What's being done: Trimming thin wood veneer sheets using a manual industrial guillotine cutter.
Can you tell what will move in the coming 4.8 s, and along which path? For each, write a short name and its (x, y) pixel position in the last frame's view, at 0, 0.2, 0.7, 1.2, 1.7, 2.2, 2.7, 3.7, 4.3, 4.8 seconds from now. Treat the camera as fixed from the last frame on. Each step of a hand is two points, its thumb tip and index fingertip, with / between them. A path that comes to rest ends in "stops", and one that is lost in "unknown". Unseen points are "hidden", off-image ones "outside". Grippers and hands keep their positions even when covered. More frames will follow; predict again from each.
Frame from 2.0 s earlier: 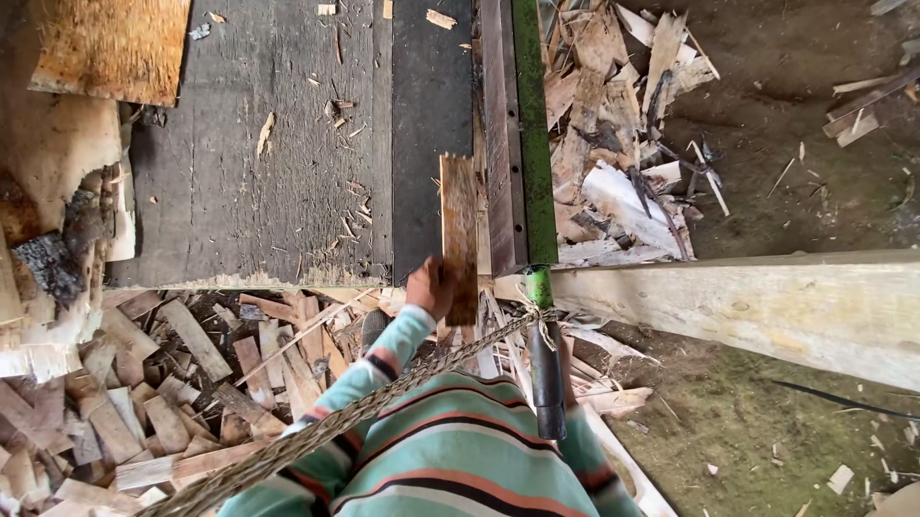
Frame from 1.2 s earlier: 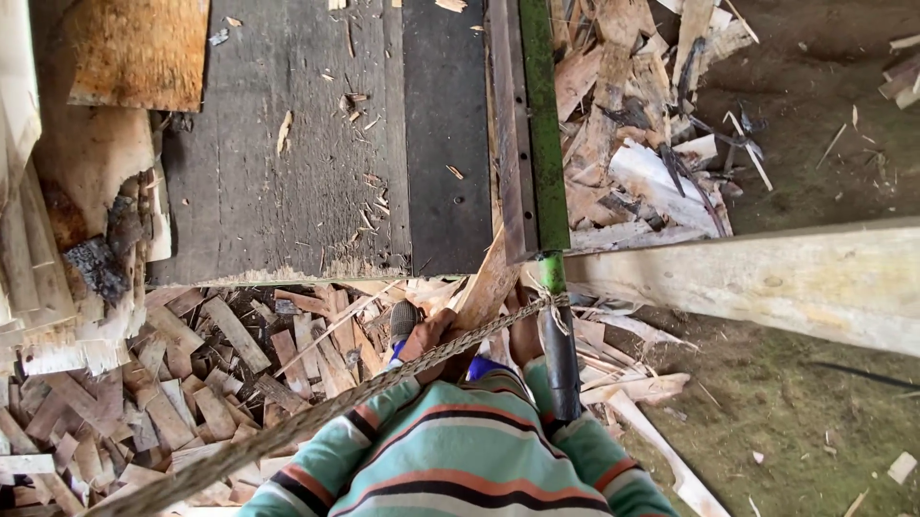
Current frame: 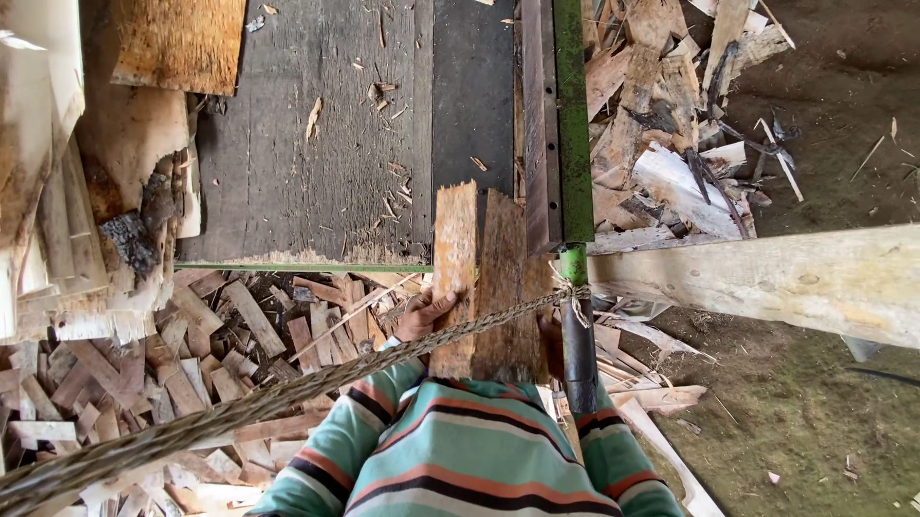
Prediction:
narrow orange-brown veneer strip: (454, 279) (423, 262) (94, 186) (193, 145) stops
narrow orange-brown veneer strip: hidden hidden hidden hidden hidden hidden hidden hidden (475, 185) (471, 230)
wide orange-brown veneer sheet: (510, 287) (504, 281) (514, 289) (506, 252) (488, 176) (479, 138) (477, 139) (477, 133) (516, 207) (517, 237)
green guillotine blade arm with black handle: (565, 165) (565, 165) (565, 165) (565, 165) (538, 135) (507, 136) (496, 130) (497, 136) (530, 140) (530, 140)
left hand: (447, 294)/(456, 287) (425, 286)/(426, 285) (144, 219)/(123, 203) (439, 285)/(443, 274) (458, 218)/(450, 211) (477, 179)/(468, 152) (467, 179)/(470, 148) (479, 173)/(471, 150) (466, 223)/(447, 183) (454, 278)/(445, 247)
right hand: (563, 301)/(556, 289) (575, 304)/(568, 293) (583, 308)/(580, 298) (573, 280)/(572, 268) (571, 298)/(564, 265) (519, 314)/(553, 268) (517, 312)/(548, 265) (513, 311)/(542, 267) (571, 295)/(557, 280) (515, 273)/(486, 278)

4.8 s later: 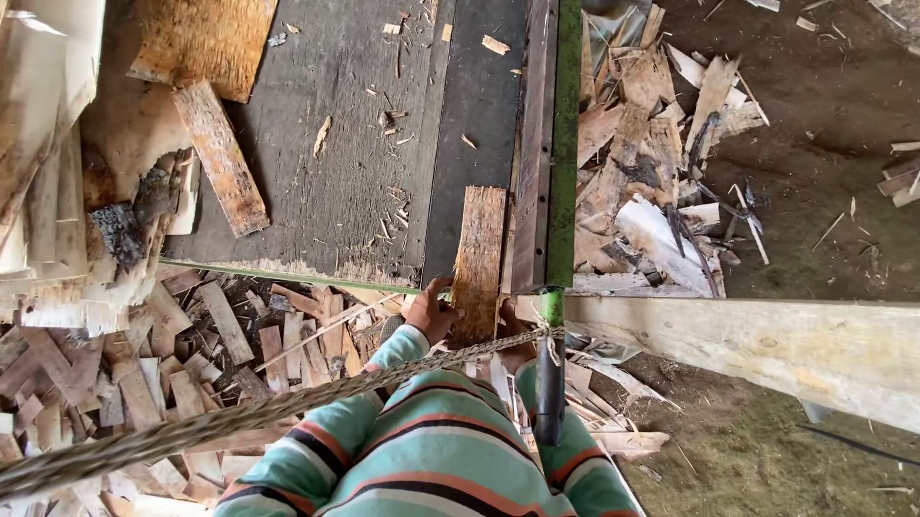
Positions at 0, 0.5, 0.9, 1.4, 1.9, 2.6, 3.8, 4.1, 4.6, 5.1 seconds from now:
narrow orange-brown veneer strip: (479, 267) (464, 247) (277, 159) (293, 179) stops
wide orange-brown veneer sheet: (521, 278) (519, 306) (521, 339) (543, 333) (499, 225) (500, 188) (487, 193) (485, 190) (486, 184) (483, 249)
green guillotine blade arm with black handle: (552, 204) (552, 204) (552, 204) (552, 204) (567, 201) (534, 196) (544, 194) (531, 196) (522, 197) (571, 205)
left hand: (458, 314)/(452, 282) (440, 277)/(449, 269) (294, 191)/(226, 170) (489, 361)/(492, 335) (473, 268)/(458, 252) (490, 227)/(473, 220) (469, 234)/(451, 219) (478, 231)/(460, 216) (481, 226)/(462, 216) (454, 295)/(453, 276)
right hand: (517, 315)/(487, 317) (520, 339)/(507, 334) (552, 336)/(543, 326) (576, 362)/(576, 347) (601, 331)/(557, 332) (515, 351)/(546, 311) (526, 351)/(557, 305) (512, 350)/(543, 309) (502, 349)/(527, 313) (570, 345)/(572, 327)

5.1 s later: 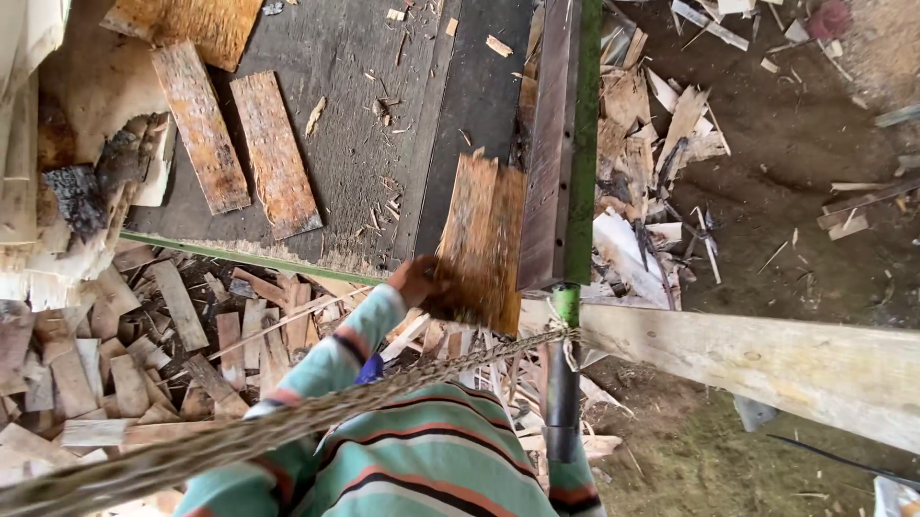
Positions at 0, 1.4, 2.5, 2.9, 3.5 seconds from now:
wide orange-brown veneer sheet: (480, 241) (494, 295) (510, 202) (509, 191) (476, 228)
left hand: (448, 285)/(447, 266) (467, 311)/(460, 303) (495, 227)/(481, 224) (492, 226)/(481, 222) (470, 258)/(465, 254)
right hand: (563, 341)/(564, 324) (523, 331)/(523, 312) (541, 358)/(583, 316) (512, 363)/(551, 329) (572, 365)/(579, 338)

